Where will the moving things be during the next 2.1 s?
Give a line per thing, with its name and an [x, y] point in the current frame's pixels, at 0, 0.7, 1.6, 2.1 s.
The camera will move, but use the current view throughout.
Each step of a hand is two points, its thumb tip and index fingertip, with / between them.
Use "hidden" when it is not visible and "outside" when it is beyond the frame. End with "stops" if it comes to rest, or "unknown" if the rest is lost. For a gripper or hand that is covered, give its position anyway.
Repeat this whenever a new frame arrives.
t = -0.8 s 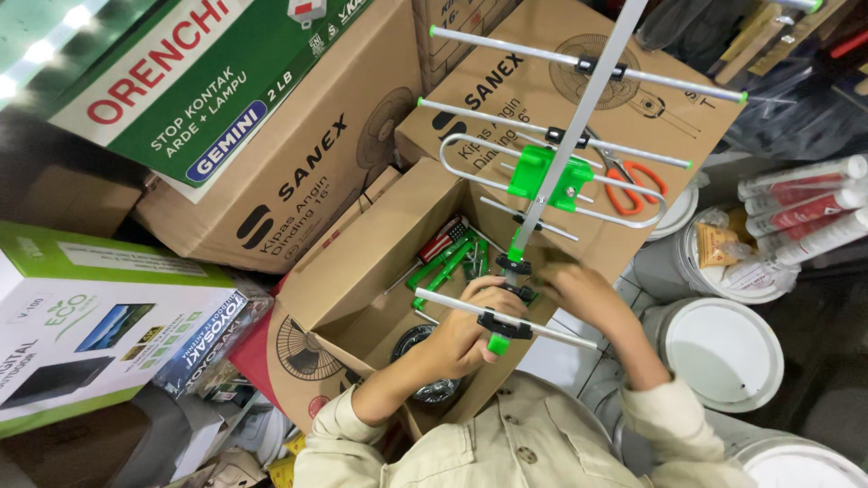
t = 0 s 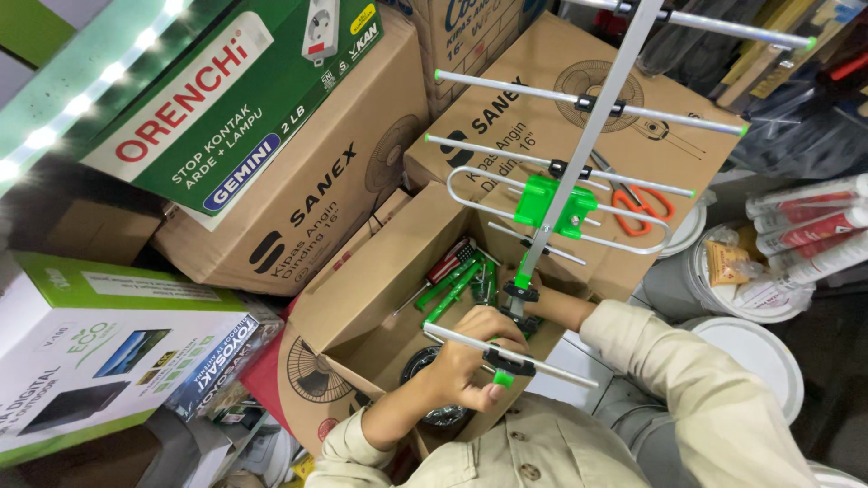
short aluminium rod: hidden hidden [524, 300] [504, 302]
left hand: [507, 395]/[518, 357] [516, 399]/[518, 355] [506, 352]/[523, 338] [502, 337]/[519, 308]
right hand: [509, 293]/[505, 290] [531, 298]/[526, 287] [561, 325]/[561, 307] [547, 334]/[545, 310]

